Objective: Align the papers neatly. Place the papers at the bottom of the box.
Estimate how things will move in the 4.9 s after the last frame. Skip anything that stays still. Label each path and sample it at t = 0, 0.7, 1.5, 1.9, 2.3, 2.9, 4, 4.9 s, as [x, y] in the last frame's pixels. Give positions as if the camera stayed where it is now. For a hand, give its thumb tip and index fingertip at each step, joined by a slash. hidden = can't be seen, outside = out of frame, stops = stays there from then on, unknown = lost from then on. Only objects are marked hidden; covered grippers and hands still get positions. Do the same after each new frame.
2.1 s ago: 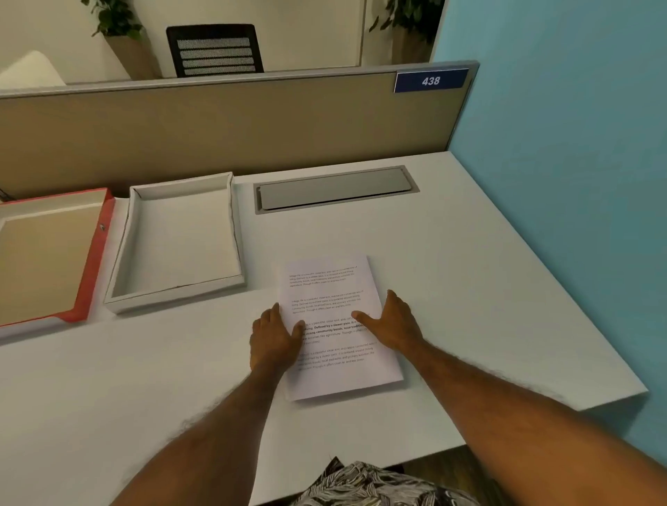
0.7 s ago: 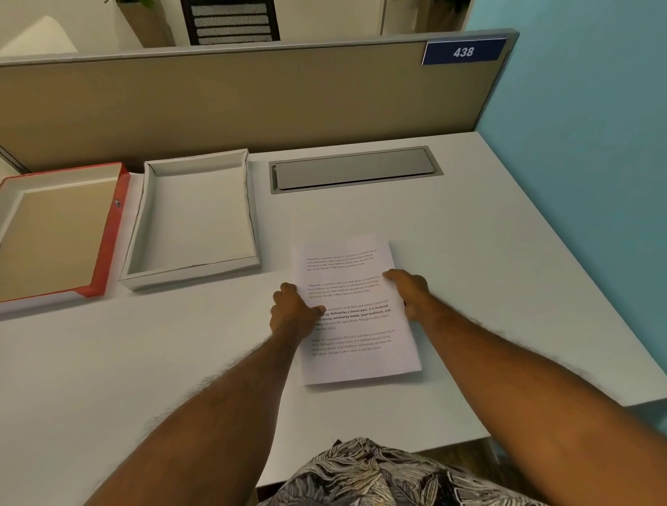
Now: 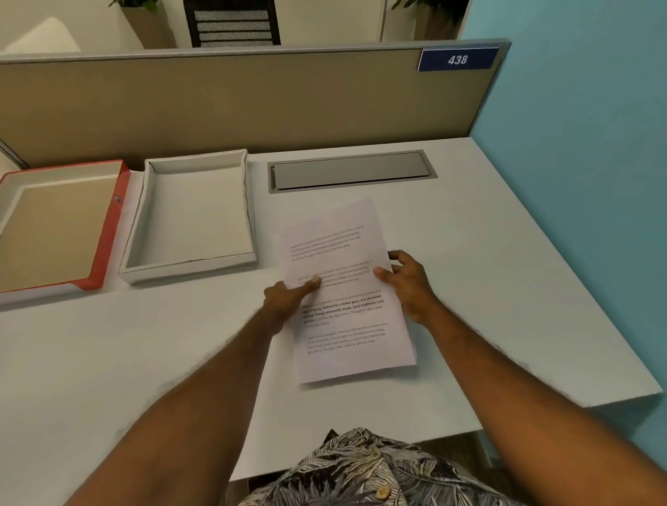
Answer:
stack of printed white papers: [343, 292] [350, 238] [353, 253] [353, 251] [350, 251] [340, 251] [295, 253] [200, 203]
left hand: [320, 280]/[301, 284] [304, 236]/[292, 226] [281, 183]/[300, 204] [276, 191]/[294, 187] [305, 258]/[300, 242] [290, 273]/[289, 258] [241, 260]/[245, 259] [148, 203]/[155, 209]
right hand: [375, 271]/[380, 262] [393, 230]/[399, 216] [419, 173]/[409, 192] [428, 182]/[406, 189] [386, 251]/[398, 235] [379, 259]/[385, 240] [329, 241]/[330, 224] [225, 188]/[230, 180]

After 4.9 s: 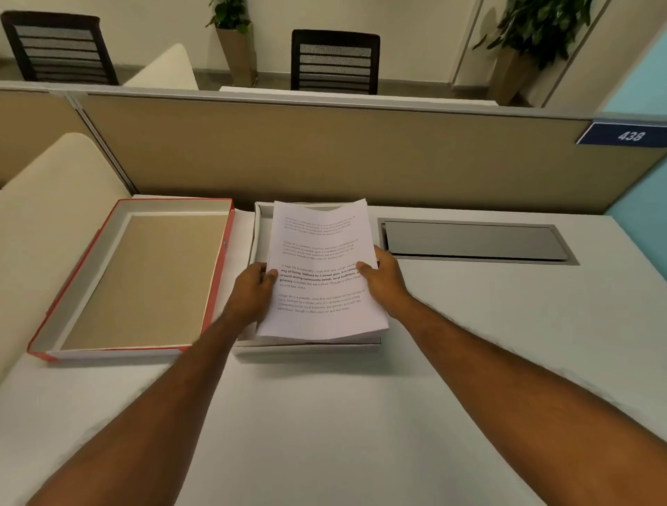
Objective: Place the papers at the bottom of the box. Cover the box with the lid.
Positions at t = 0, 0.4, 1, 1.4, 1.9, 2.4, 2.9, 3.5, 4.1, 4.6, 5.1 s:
stack of printed white papers: [321, 270] [306, 268] [307, 271] stops
red-edged box lid: [148, 276] [148, 276] [148, 276] [148, 276] [148, 276] [148, 276] [148, 276] [149, 276] [133, 256] [187, 223] [256, 229]
left hand: [272, 267]/[273, 272] [266, 268]/[263, 272] [274, 281]/[270, 284] [295, 288]/[276, 274] [258, 360]/[225, 327] [200, 366]/[159, 343] [101, 343]/[34, 366] [88, 331]/[40, 338] [136, 315]/[87, 310] [196, 307]/[144, 286] [245, 324]/[211, 290]
right hand: [356, 261]/[358, 249] [338, 262]/[344, 252] [323, 283]/[347, 261] [320, 293]/[334, 264] [308, 365]/[320, 311] [254, 381]/[264, 327] [175, 359]/[185, 314] [198, 344]/[200, 351] [179, 319]/[198, 299] [140, 222]/[187, 225] [272, 239]/[293, 232]

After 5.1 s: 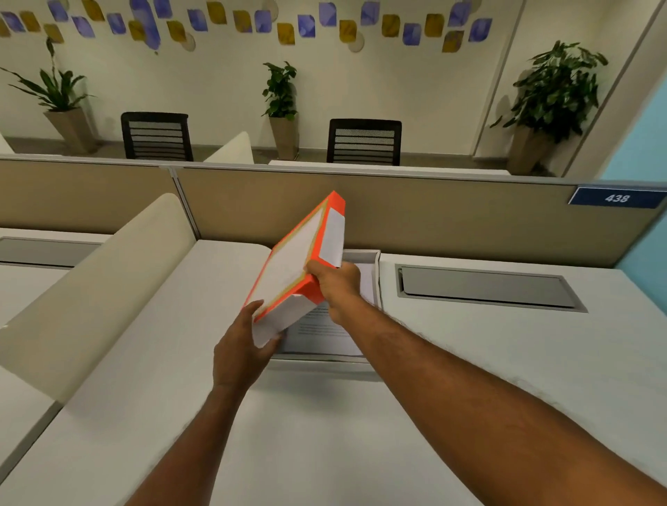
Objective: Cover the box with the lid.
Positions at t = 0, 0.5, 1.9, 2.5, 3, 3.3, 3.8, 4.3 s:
red-edged box lid: [294, 264] [308, 289] [330, 297] [331, 303] [330, 306] [330, 309] stops
left hand: [281, 334]/[259, 304] [244, 333]/[253, 335] [275, 329]/[273, 318] [281, 342]/[275, 329] [286, 332]/[270, 312] [306, 298]/[295, 282] [312, 287]/[302, 271] [317, 286]/[304, 272]
right hand: [308, 265]/[323, 262] [360, 294]/[370, 295] [383, 332]/[381, 322] [381, 347]/[385, 335] [370, 336]/[383, 315] [357, 305]/[369, 287] [349, 292]/[362, 275] [356, 295]/[370, 274]

